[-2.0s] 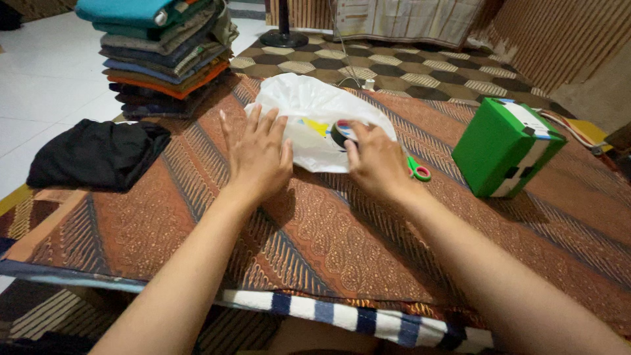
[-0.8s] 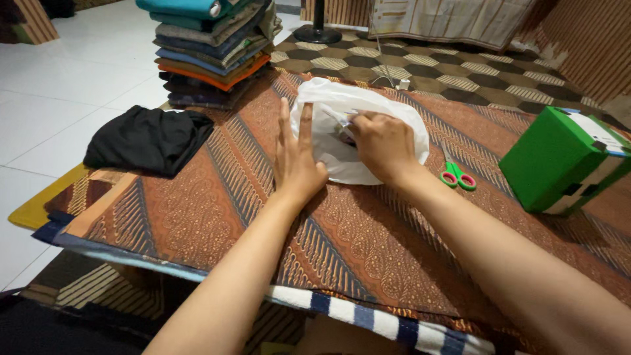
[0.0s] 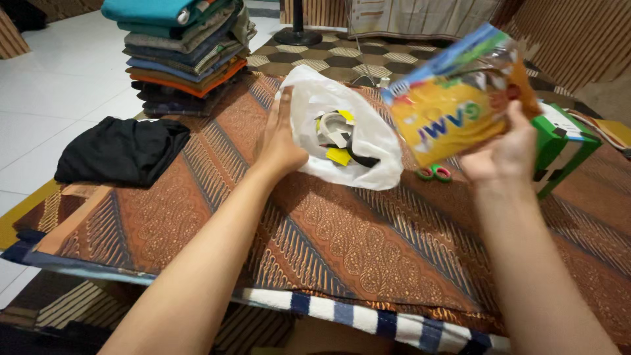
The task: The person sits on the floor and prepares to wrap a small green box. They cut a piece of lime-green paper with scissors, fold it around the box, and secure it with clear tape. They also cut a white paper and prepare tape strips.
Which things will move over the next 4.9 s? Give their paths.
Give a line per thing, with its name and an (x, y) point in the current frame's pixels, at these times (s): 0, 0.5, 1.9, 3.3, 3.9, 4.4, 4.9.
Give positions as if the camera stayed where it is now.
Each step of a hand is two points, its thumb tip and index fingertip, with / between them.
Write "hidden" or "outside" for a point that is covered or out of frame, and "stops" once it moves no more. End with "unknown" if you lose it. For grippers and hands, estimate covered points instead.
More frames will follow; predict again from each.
white plastic bag: (337, 130) (342, 132) (352, 123) (317, 113) stops
origami paper pack: (458, 97) (472, 231) (439, 244) (439, 244) (439, 244) (438, 245) (408, 212)
black tape roll with red core: (359, 154) (359, 154) (380, 112) (460, 160) stops
left hand: (297, 150)/(284, 86) (332, 166)/(339, 126) (331, 160)/(327, 104) (293, 124)/(297, 88) (300, 121)/(309, 95) (404, 221)/(373, 191) (372, 181)/(363, 162)
right hand: (512, 106)/(486, 91) (503, 183)/(490, 188) (375, 97)/(374, 109) (338, 144)/(342, 121) (405, 163)/(408, 148) (456, 229)/(484, 225) (453, 193)/(452, 194)

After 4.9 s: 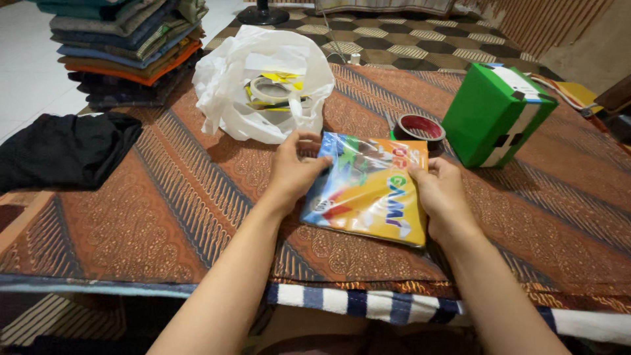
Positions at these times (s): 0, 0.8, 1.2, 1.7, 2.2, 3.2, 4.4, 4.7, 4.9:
origami paper pack: (370, 187) (358, 196) (351, 108) (328, 187) (334, 190) stops
left hand: (329, 159)/(319, 140) (318, 152)/(320, 135) (273, 127)/(283, 124) (295, 143)/(291, 144) (365, 205)/(365, 185) (371, 179)/(381, 158) (386, 186)/(384, 160) (376, 182)/(384, 160) (378, 183)/(383, 160)
right hand: (409, 164)/(410, 166) (374, 172)/(383, 158) (385, 119)/(384, 117) (351, 220)/(364, 209) (382, 185)/(369, 172) (395, 185)/(391, 182) (405, 181)/(393, 159) (399, 190)/(391, 183) (405, 191)/(398, 186)

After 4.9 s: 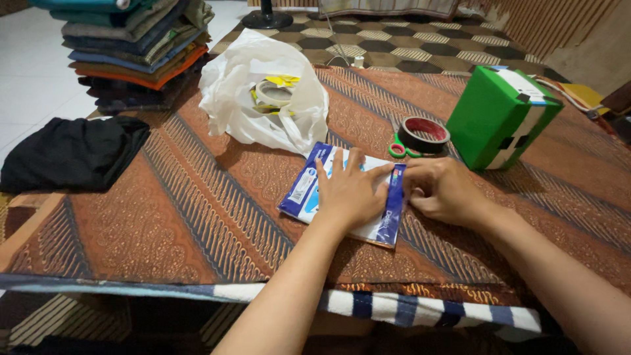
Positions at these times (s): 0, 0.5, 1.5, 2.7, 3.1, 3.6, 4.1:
origami paper pack: (343, 193) (343, 195) (335, 186) (327, 189) stops
left hand: (385, 188)/(390, 165) (384, 188)/(389, 165) (390, 192)/(369, 164) (361, 190)/(361, 170) (362, 190)/(363, 171) (361, 188)/(357, 171) (362, 190)/(356, 171)
right hand: (412, 196)/(405, 191) (406, 245)/(401, 246) (422, 216)/(412, 216) (385, 188)/(374, 192) (382, 183)/(378, 194) (378, 185)/(380, 201) (382, 191)/(386, 188)

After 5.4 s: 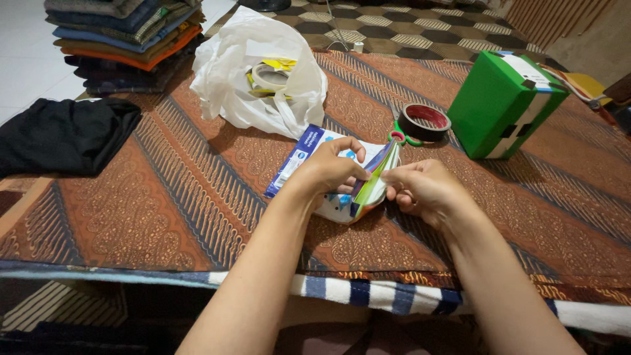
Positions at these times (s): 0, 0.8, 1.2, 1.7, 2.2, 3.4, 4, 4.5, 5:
lime-green paper sheet with white back: hidden hidden hidden hidden (416, 171) (561, 226) stops
left hand: (369, 178)/(362, 161) (371, 177)/(367, 164) (375, 178)/(373, 176) (379, 180)/(371, 161) (378, 173)/(376, 160) (380, 176)/(375, 160) (389, 176)/(392, 167) (416, 233)/(377, 199) (387, 239)/(378, 230)
right hand: (383, 174)/(386, 182) (384, 174)/(385, 183) (386, 169)/(388, 185) (385, 175)/(381, 185) (438, 154)/(434, 161) (505, 183)/(526, 183) (385, 170)/(379, 175) (401, 176)/(419, 182) (380, 174)/(374, 169)

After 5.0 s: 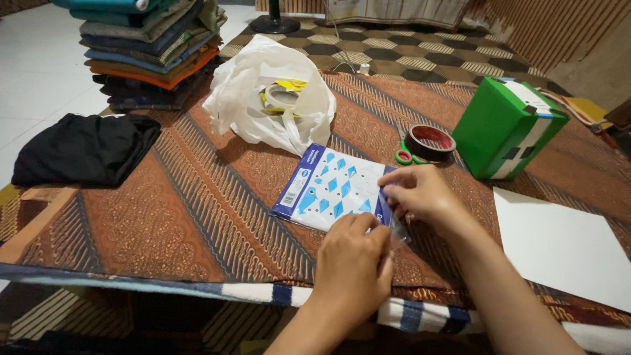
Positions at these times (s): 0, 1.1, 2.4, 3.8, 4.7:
origami paper pack: (337, 191) (192, 192) (202, 190) stops
small green box: (509, 128) (509, 128) (362, 129) (390, 119) (390, 119)
lime-green paper sheet with white back: (560, 245) (560, 245) (560, 245) (551, 251) (463, 187)
left hand: (392, 255)/(384, 245) (254, 144)/(231, 130) (385, 168)/(323, 118) (376, 186)/(374, 159) (421, 180)/(411, 171)
right hand: (385, 191)/(378, 186) (273, 198)/(266, 198) (375, 183)/(392, 130) (513, 219)/(520, 193) (414, 176)/(424, 166)

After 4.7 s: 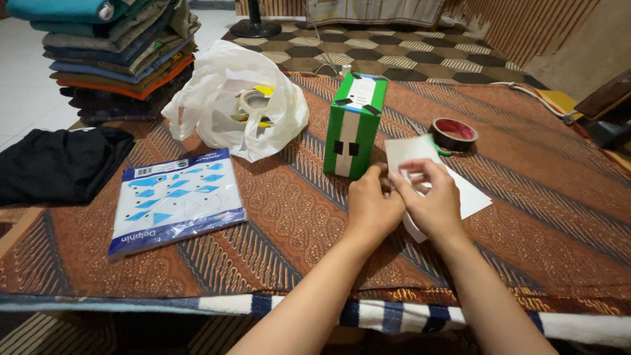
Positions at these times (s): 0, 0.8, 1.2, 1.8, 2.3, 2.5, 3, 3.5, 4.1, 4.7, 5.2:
small green box: (355, 125) (355, 125) (355, 125) (355, 125) (355, 125) (355, 125) (355, 125) (358, 113) (363, 155) (362, 164) (362, 167)
lime-green paper sheet with white back: (439, 185) (437, 193) (436, 192) (430, 176) (540, 197) (539, 214) (544, 221) stops
lime-green paper sheet with white back: (414, 227) (420, 229) (421, 228) (405, 192) (436, 209) (433, 214) (416, 181) (500, 120) (384, 111) (369, 117) (368, 120)
left hand: (399, 180)/(389, 171) (397, 175)/(384, 163) (398, 178)/(383, 162) (389, 186)/(378, 165) (392, 186)/(388, 178) (388, 185)/(385, 183) (369, 144)/(368, 148) (385, 131)/(328, 79) (385, 169)/(337, 112) (326, 149)/(321, 105) (348, 140)/(347, 132)
right hand: (392, 176)/(402, 166) (402, 195)/(400, 182) (404, 199)/(406, 190) (448, 173)/(437, 171) (573, 203)/(568, 209) (581, 211)/(602, 208) (444, 175)/(442, 170) (523, 125)/(526, 127) (396, 151)/(375, 125) (358, 172)/(362, 122) (402, 170)/(378, 131)

